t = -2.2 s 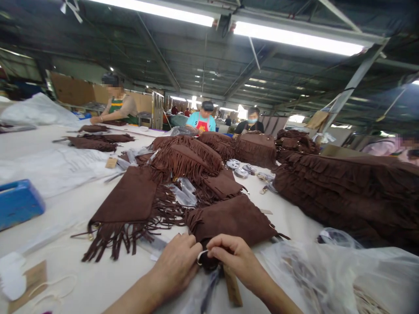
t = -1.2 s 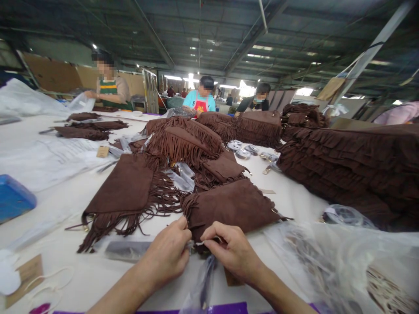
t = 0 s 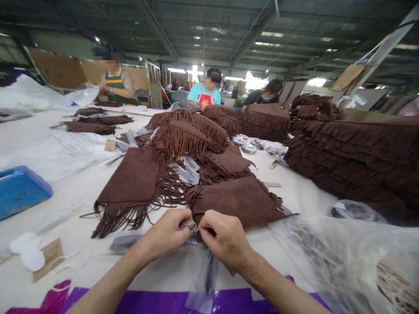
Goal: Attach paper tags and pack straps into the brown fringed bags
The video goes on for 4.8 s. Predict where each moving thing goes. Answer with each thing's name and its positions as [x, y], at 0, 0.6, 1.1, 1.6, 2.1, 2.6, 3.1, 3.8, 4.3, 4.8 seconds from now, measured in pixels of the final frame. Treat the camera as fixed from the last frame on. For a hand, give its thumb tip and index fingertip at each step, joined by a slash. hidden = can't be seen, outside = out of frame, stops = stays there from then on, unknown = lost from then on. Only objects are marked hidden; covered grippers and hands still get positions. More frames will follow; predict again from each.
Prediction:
brown paper tag with string: [231, 270] [231, 271] [228, 264] [225, 258] [223, 252] [221, 253] [220, 254] [223, 259] [211, 238] [212, 239]
left hand: [188, 229]/[189, 233] [194, 237]/[192, 240] [187, 241]/[197, 238] [191, 241]/[197, 244] [182, 224]/[183, 227] [171, 212]/[174, 215] [186, 208]/[190, 214] [193, 210]/[199, 214] [193, 217]/[197, 211] [197, 214]/[195, 220]
right hand: [207, 228]/[206, 235] [203, 233]/[197, 234] [211, 238]/[205, 246] [210, 240]/[205, 246] [204, 222]/[195, 223] [190, 219]/[183, 218] [190, 215]/[187, 219] [196, 216]/[194, 222] [198, 206]/[197, 213] [198, 206]/[197, 214]

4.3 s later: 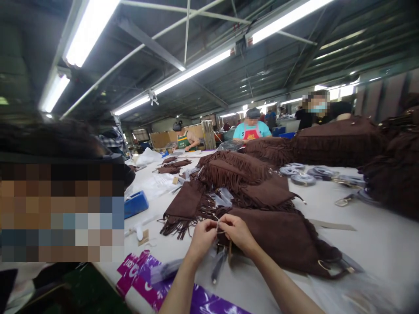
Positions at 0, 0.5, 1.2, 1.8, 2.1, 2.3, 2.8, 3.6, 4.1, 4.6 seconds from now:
brown fringed bag: [278, 237] [278, 237] [278, 237] [278, 237] [278, 237] [278, 237] [278, 237] [267, 226] [197, 191] hidden
brown paper tag with string: [230, 253] [230, 253] [215, 232] [214, 224] [215, 225] [214, 228] [195, 220] hidden hidden hidden
left hand: [215, 229]/[220, 227] [217, 227]/[217, 232] [208, 220]/[207, 225] [203, 218]/[203, 220] [203, 221]/[206, 217] [209, 225]/[212, 218] [191, 219]/[196, 221] unknown
right hand: [219, 222]/[219, 228] [219, 223]/[220, 230] [220, 229]/[220, 221] [218, 220]/[222, 223] [219, 222]/[222, 226] [218, 225]/[219, 229] [220, 221]/[220, 226] [266, 239]/[242, 227] [184, 165]/[192, 163] unknown

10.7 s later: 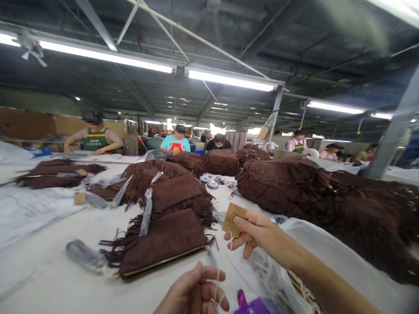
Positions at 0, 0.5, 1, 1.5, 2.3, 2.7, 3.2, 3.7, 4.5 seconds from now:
brown paper tag with string: [234, 220] [191, 266] [118, 305] [118, 297] [120, 285] [124, 283] [123, 283] [123, 280] [108, 273]
left hand: [204, 265]/[222, 281] [163, 296]/[171, 293] [108, 281]/[117, 271] [101, 265]/[114, 260] [101, 253]/[105, 256] [103, 252]/[106, 255] [94, 248]/[100, 248] [97, 261]/[100, 266] [95, 242]/[91, 251]
right hand: [227, 220]/[225, 225] [196, 260]/[190, 243] [132, 258]/[132, 269] [125, 254]/[123, 265] [118, 247]/[116, 254] [111, 250]/[111, 257] [103, 256]/[110, 262] [102, 253]/[110, 258] [102, 250]/[98, 258]

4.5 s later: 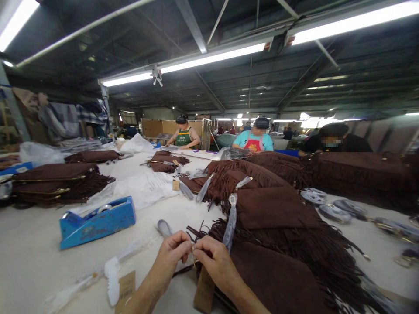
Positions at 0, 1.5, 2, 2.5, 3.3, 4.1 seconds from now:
brown paper tag with string: [205, 290] [216, 257] [215, 241] [199, 248] [165, 244] [165, 244]
left hand: [193, 242]/[189, 249] [184, 237]/[182, 241] [187, 241]/[185, 237] [199, 251]/[200, 232] [136, 222]/[140, 215] [111, 263]/[117, 269]
right hand: [196, 251]/[194, 258] [207, 237]/[209, 232] [228, 261]/[211, 223] [199, 246]/[203, 251] [201, 261]/[199, 263] [169, 237]/[167, 246]

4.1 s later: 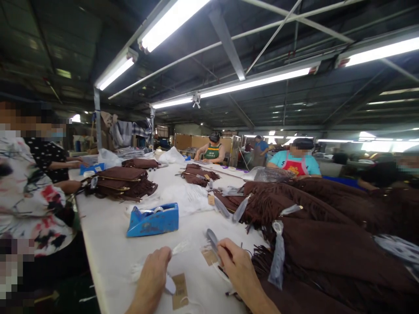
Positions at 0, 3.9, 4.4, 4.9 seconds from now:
coiled plastic-wrapped strap: hidden [335, 298] outside outside
right hand: [219, 247]/[217, 256] outside/[330, 310] unknown

